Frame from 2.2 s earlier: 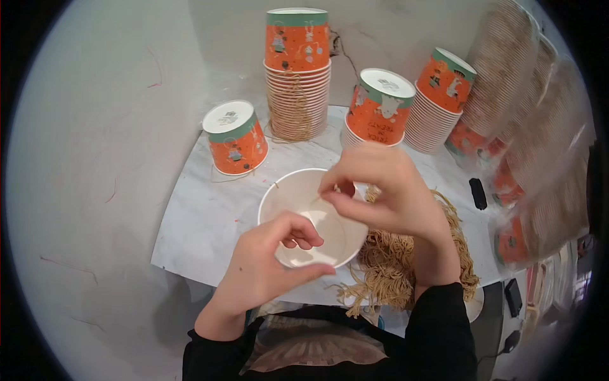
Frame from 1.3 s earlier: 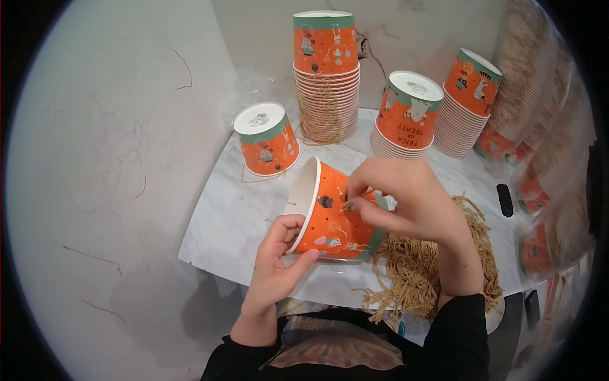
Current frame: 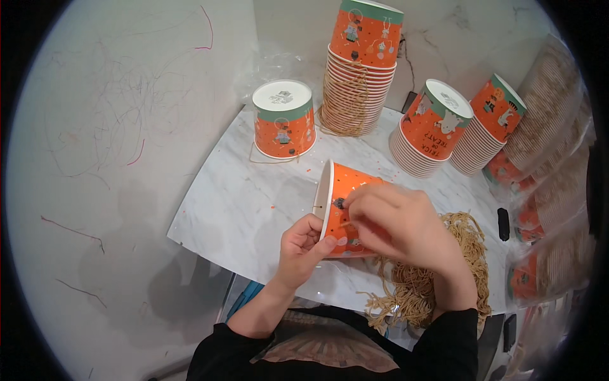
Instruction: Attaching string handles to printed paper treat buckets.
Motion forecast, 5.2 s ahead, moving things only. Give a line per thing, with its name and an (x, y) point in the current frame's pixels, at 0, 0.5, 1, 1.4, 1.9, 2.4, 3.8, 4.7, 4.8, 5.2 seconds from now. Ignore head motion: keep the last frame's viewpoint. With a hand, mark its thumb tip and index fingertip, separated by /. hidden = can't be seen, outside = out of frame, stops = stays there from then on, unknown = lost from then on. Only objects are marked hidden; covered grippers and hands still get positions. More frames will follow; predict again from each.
orange printed paper bucket: (350, 208) (351, 209) (353, 210) (354, 209) (358, 201) (358, 203) (363, 257) (384, 250) (383, 250) (372, 246)
tan string handle: hidden hidden (383, 186) (385, 184) (386, 182) (384, 180) (371, 195) (354, 181) (352, 175) (342, 206)
left hand: (327, 243)/(331, 224) (328, 245)/(334, 227) (328, 242)/(334, 225) (330, 244)/(337, 225) (334, 240)/(335, 219) (314, 221)/(323, 217) (355, 198)/(360, 192) (359, 176)/(353, 162) (357, 168)/(349, 152) (357, 170)/(350, 146)
right hand: (361, 231)/(365, 217) (362, 224)/(359, 214) (362, 226)/(358, 217) (364, 229)/(360, 220) (362, 230)/(361, 219) (365, 228)/(361, 218) (390, 199)/(390, 190) (384, 194)/(383, 187) (384, 192)/(382, 186) (375, 188)/(375, 183)

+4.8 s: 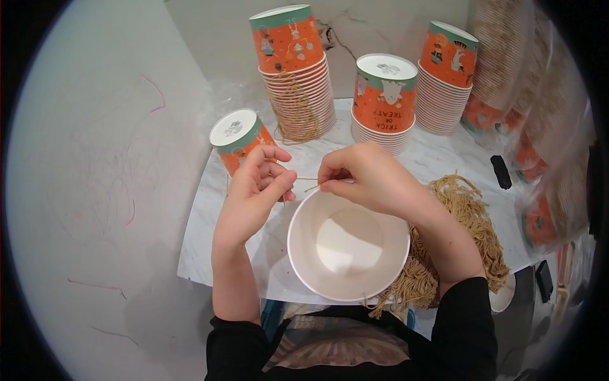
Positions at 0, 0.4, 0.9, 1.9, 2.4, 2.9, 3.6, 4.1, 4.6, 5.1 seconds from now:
orange printed paper bucket: (348, 242) (339, 241) (332, 246) (328, 246) (329, 249) (331, 250) (332, 250) (333, 252) (333, 251) (330, 247)
tan string handle: (294, 181) (298, 212) (289, 240) (275, 236) (284, 240) (302, 238) (307, 239) (314, 242) (313, 241) (307, 242)
left hand: (295, 174)/(288, 161) (300, 174)/(292, 154) (299, 189)/(294, 176) (287, 191)/(280, 182) (281, 198)/(278, 186) (289, 190)/(286, 185) (295, 189)/(297, 181) (296, 184)/(299, 183) (295, 183)/(301, 184) (293, 180)/(299, 181)
right hand: (331, 187)/(329, 181) (325, 185)/(326, 180) (314, 178)/(314, 177) (307, 185)/(307, 180) (310, 178)/(312, 174) (306, 184)/(307, 178) (309, 190)/(312, 182) (306, 201)/(315, 192) (309, 194)/(317, 188) (314, 186)/(305, 180)

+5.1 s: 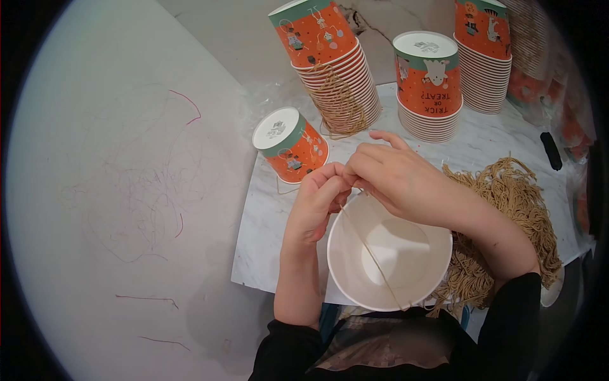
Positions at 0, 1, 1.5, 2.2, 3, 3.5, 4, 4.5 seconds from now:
tan string handle: (364, 245) (373, 232) (374, 231) (374, 232) (376, 231) (376, 231) (369, 231) (369, 229)
left hand: (345, 179)/(352, 179) (352, 169)/(349, 164) (355, 170)/(351, 166) (355, 169)/(350, 164) (355, 173)/(354, 171) (349, 172)/(349, 173) (343, 172)/(342, 173) (347, 169)/(345, 169)
right hand: (369, 184)/(359, 179) (368, 167)/(367, 161) (364, 166)/(369, 161) (366, 172)/(370, 166) (366, 172)/(367, 169) (370, 178)/(367, 171) (377, 181)/(376, 176) (382, 185)/(384, 181)

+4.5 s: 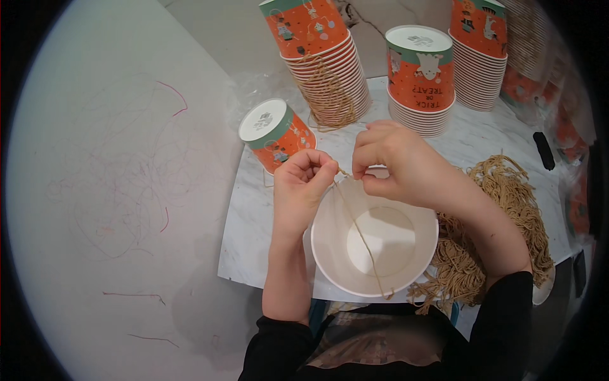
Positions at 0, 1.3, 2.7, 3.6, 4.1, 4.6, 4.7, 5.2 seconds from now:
orange printed paper bucket: (375, 233) (374, 234) (386, 238) (374, 221) (369, 206) (356, 219) (358, 228) (314, 91)
tan string handle: (357, 224) (353, 220) (335, 205) (314, 199) (326, 198) (322, 183) (324, 180) (339, 166)
left hand: (335, 162)/(332, 162) (332, 155)/(334, 155) (314, 152)/(307, 147) (288, 151)/(278, 158) (293, 146)/(292, 152) (317, 149)/(318, 154) (326, 156)/(331, 149) (293, 144)/(314, 126)
right hand: (370, 179)/(372, 174) (356, 165)/(360, 158) (359, 169)/(354, 174) (364, 156)/(359, 159) (386, 141)/(374, 138) (417, 187)/(404, 170) (422, 157)/(404, 142) (407, 69)/(377, 75)

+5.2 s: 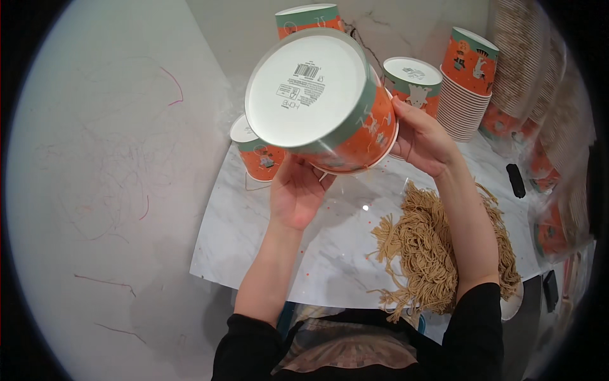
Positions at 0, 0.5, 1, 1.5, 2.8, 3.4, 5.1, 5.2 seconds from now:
orange printed paper bucket: (324, 105) (277, 98) (241, 111) (263, 136) stops
tan string handle: (323, 177) (288, 163) (262, 152) (288, 175) (274, 182) stops
orange printed paper bucket: (414, 91) (414, 91) (414, 91) (414, 91) (415, 79) (301, 146) (328, 166) (323, 168)
left hand: (284, 151)/(305, 137) (238, 140)/(253, 130) (232, 147)/(227, 141) (268, 161)/(250, 159) (257, 167)/(215, 156) (301, 205)/(287, 180) (331, 197)/(306, 163) (319, 194)/(296, 163)
right hand: (399, 98)/(370, 99) (317, 161)/(340, 70) (259, 134)/(268, 92) (285, 154)/(289, 121) (433, 76)/(437, 65) (357, 156)/(361, 143) (276, 12)/(276, 23) (282, 128)/(286, 127)

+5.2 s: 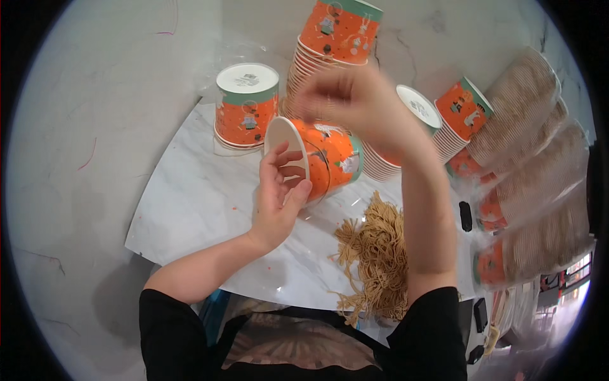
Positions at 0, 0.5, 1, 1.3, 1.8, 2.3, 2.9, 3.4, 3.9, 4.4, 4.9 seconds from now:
orange printed paper bucket: (314, 158) (310, 152) (311, 148) (307, 150) (302, 163) (296, 167) (302, 169) (305, 175) stops
tan string handle: (326, 167) (318, 234) (320, 233) (324, 233) stops
left hand: (307, 183)/(286, 144) (301, 188)/(298, 183) (290, 189)/(290, 189) (306, 181)/(293, 152) (290, 177)/(288, 145) (279, 172)/(287, 152) (282, 179)/(293, 168) (284, 180)/(289, 176) (293, 189)/(298, 174) (296, 191)/(299, 176) (296, 192)/(300, 176)
right hand: (311, 104)/(310, 105) (319, 190)/(320, 182) (311, 193)/(313, 184) (326, 169)/(330, 160) (319, 180)/(322, 172) (313, 183)/(314, 176) (315, 188)/(312, 180) (322, 173)/(322, 166) (325, 180)/(323, 172) (324, 185)/(324, 177) (322, 185)/(325, 178)

